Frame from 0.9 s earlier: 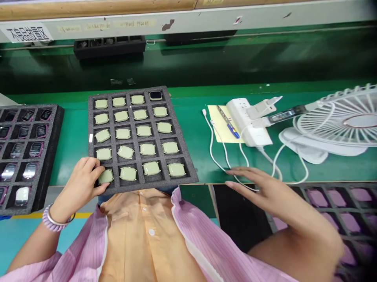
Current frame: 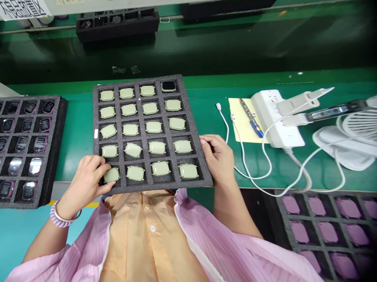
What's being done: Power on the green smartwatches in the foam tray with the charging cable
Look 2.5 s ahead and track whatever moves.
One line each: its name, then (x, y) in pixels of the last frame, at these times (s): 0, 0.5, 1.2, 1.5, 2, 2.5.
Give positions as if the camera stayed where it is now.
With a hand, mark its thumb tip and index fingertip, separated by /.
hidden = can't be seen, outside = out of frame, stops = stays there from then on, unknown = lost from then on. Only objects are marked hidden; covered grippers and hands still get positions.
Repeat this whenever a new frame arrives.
black foam tray of green smartwatches: (146, 133) (146, 133) (140, 133) (126, 124) (143, 122) (164, 125)
stack of foam trays of purple smartwatches: (330, 231) (330, 231) (330, 231) (330, 231) (330, 231) outside
left hand: (112, 178)/(108, 167) (113, 178)/(108, 167) (102, 189)/(100, 176) (139, 192)/(134, 186) (230, 215)/(215, 191) (241, 173)/(232, 166)
right hand: (202, 140)/(193, 139) (201, 140)/(193, 139) (209, 174)/(201, 162) (203, 141)/(213, 131) outside outside/(268, 269)

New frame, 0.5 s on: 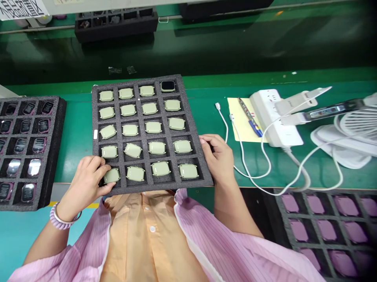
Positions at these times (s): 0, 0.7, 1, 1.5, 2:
black foam tray of green smartwatches: (145, 133) (140, 134) (125, 124) (143, 122) (164, 126)
stack of foam trays of purple smartwatches: (330, 231) (330, 231) (330, 231) (330, 231) outside
left hand: (113, 179)/(108, 168) (102, 190)/(100, 177) (140, 193)/(134, 187) (231, 216)/(216, 191) (241, 172)/(232, 165)
right hand: (201, 140)/(192, 139) (210, 175)/(201, 162) (203, 141)/(212, 131) outside outside/(268, 268)

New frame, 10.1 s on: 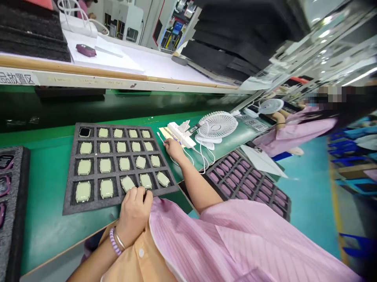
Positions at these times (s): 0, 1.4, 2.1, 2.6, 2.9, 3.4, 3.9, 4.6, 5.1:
black foam tray of green smartwatches: (120, 162) (147, 154) stops
white charging cable: (184, 168) (222, 158) (155, 136) (147, 136) (150, 136) (142, 135) stops
white charging cable: (192, 162) (192, 162) (188, 166) (189, 164) (193, 163) (182, 157) (183, 155) (181, 157) (179, 161)
green smartwatch: (85, 132) (85, 132) (89, 142) (86, 141) (88, 139) (88, 142) (88, 140) (93, 141) (93, 141)
left hand: (146, 195)/(143, 184) (172, 152)/(170, 138) (89, 138)/(81, 140) (96, 141)/(86, 139) (90, 139)/(84, 136) (92, 137)/(84, 135) (96, 135)/(92, 136) (97, 141)/(90, 139) (95, 142)/(88, 144)
right hand: (164, 144)/(164, 142) (189, 136)/(183, 137) (175, 144)/(175, 148) (174, 141)/(173, 142) (169, 141)/(165, 142) (157, 131)/(154, 133) (158, 127)/(153, 129) (153, 137)/(149, 138) (154, 134)/(153, 137)

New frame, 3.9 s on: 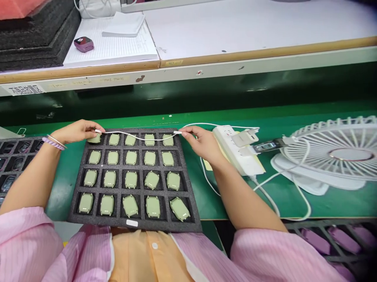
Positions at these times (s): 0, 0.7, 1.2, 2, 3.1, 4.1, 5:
white charging cable: (153, 139) (152, 142) (153, 138) (154, 127) (159, 124) (152, 127) (155, 125)
white charging cable: (209, 182) (209, 182) (202, 187) (201, 183) (204, 183) (210, 191) (212, 193)
green smartwatch: (94, 138) (99, 140) (100, 139) (96, 136) (100, 142) stops
left hand: (99, 136)/(103, 133) (100, 141)/(100, 136) (99, 141)/(97, 140) (96, 135)/(93, 133) (100, 145)/(102, 135) (100, 146)/(104, 137) (100, 133)/(103, 138)
right hand: (181, 133)/(179, 132) (175, 143)/(172, 142) (176, 140)/(177, 142) (174, 135)/(174, 140) (181, 131)/(181, 131) (169, 134)/(170, 135) (179, 140)/(176, 142)

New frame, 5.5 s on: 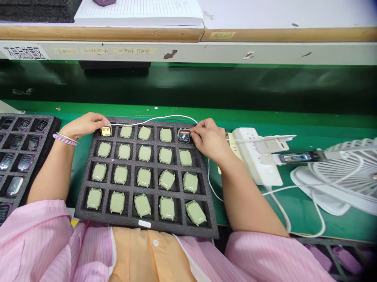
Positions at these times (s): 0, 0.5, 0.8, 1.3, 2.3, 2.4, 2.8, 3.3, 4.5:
white charging cable: (171, 116) (179, 115) (180, 116) (187, 113) (183, 114) (181, 115) (188, 114) stops
white charging cable: (211, 186) (210, 186) (211, 186) (210, 187) (213, 191) (212, 188) (254, 189) stops
left hand: (113, 121)/(107, 125) (125, 126)/(124, 127) (133, 133)/(116, 127) (121, 132)/(127, 131) (127, 142)/(132, 127) (127, 142)/(130, 125) (128, 123)/(128, 128) stops
right hand: (189, 134)/(188, 133) (189, 133)/(186, 131) (190, 132)/(184, 131) (190, 131)/(185, 131) (173, 135)/(167, 136) (174, 133)/(168, 134) (170, 130)/(163, 130) stops

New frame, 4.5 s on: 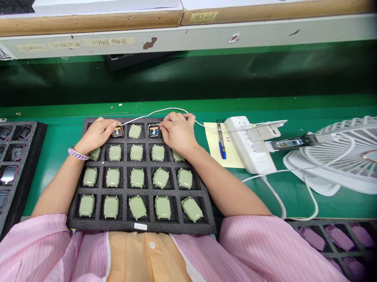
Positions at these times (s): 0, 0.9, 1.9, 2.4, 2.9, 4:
white charging cable: (177, 109) (188, 107) (192, 103) (192, 100) (193, 100) (186, 106)
white charging cable: (247, 179) (223, 204) (218, 197) (211, 188) (212, 188) (265, 193)
green smartwatch: (118, 131) hidden hidden hidden hidden (117, 123)
green smartwatch: (135, 131) (134, 129) (134, 129) (133, 120) stops
green smartwatch: (154, 132) (153, 120) stops
green smartwatch: (178, 156) (178, 153) (179, 149) (178, 138) (179, 138) hidden
green smartwatch: (157, 153) (157, 153) (157, 153) (157, 153) (157, 153) (158, 141)
left hand: (115, 123)/(119, 125) (134, 135)/(135, 133) (131, 119)/(133, 122) (130, 111)/(132, 113) (131, 112)/(131, 117) (121, 102)/(118, 101)
right hand: (161, 127)/(156, 128) (190, 156)/(184, 154) (188, 142)/(184, 147) (185, 133)/(177, 133) (185, 133)/(180, 134) (168, 140)/(163, 142)

